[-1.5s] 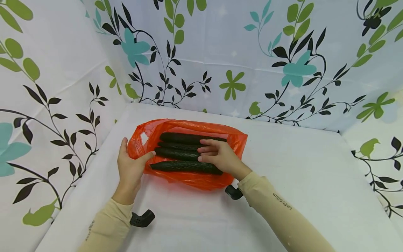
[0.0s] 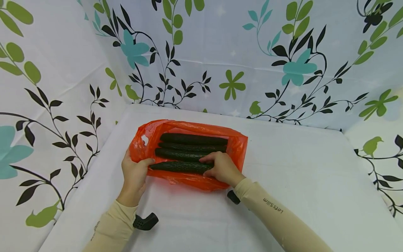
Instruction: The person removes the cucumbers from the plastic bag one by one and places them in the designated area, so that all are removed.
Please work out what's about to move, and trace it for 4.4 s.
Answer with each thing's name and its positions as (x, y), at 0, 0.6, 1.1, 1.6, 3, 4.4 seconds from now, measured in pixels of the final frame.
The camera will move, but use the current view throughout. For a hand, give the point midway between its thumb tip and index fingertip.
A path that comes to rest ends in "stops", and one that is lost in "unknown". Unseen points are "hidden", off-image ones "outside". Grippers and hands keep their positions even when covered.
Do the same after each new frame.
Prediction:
dark green cucumber: (185, 167) (187, 168) (188, 168) (188, 168) (186, 146) (286, 105)
left hand: (144, 149) (145, 151) (146, 151) (144, 152) (133, 150) (136, 150)
right hand: (198, 167) (198, 168) (199, 169) (199, 169) (205, 153) (279, 126)

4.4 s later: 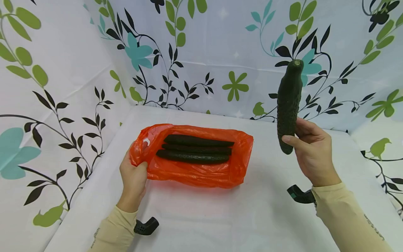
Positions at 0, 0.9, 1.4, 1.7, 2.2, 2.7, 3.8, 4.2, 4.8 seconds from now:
dark green cucumber: (289, 106) (301, 129) (298, 143) (295, 148) (295, 151) (295, 152) (301, 153) stops
left hand: (139, 151) (145, 150) (145, 152) (145, 153) (146, 154) stops
right hand: (283, 127) (315, 138) (308, 150) (306, 153) (306, 155) (305, 156) (284, 142) (267, 140) (248, 142)

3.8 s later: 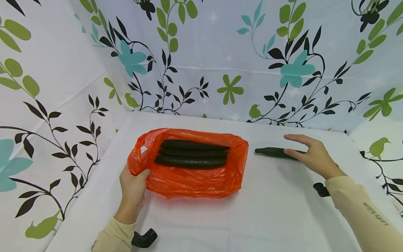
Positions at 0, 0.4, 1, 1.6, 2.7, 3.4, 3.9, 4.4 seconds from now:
right hand: (280, 144) (262, 143) (242, 145) (203, 155) (194, 162) (195, 164) stops

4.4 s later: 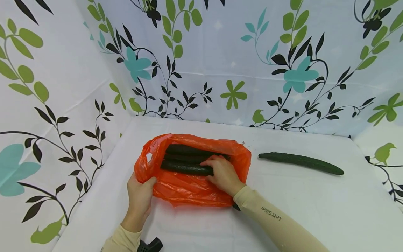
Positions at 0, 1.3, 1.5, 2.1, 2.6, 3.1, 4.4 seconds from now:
dark green cucumber: (192, 168) (191, 172) (192, 170) (190, 170) (187, 170) (182, 162) (235, 148)
left hand: (149, 169) (148, 169) (146, 167) (140, 166) (139, 165) (139, 166) (141, 164)
right hand: (200, 170) (199, 172) (200, 172) (202, 173) (203, 175) (203, 172) (258, 160)

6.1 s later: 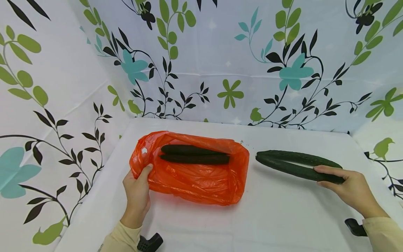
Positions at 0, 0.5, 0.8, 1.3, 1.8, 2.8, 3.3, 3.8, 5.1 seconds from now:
right hand: (312, 176) (311, 178) (311, 176) (310, 175) (308, 174) (289, 167) (264, 166) (239, 169) (204, 160)

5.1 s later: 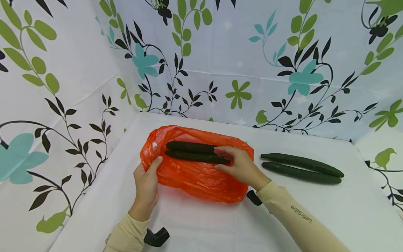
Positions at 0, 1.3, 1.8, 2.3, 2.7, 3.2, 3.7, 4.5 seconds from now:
dark green cucumber: (198, 157) (199, 157) (200, 158) (197, 159) (195, 162) (195, 167) (193, 164) (217, 125)
left hand: (156, 152) (161, 158) (160, 159) (159, 159) (151, 156) (146, 152) (149, 155) (151, 158)
right hand: (211, 158) (210, 158) (211, 159) (210, 160) (211, 163) (213, 167) (212, 166) (221, 148)

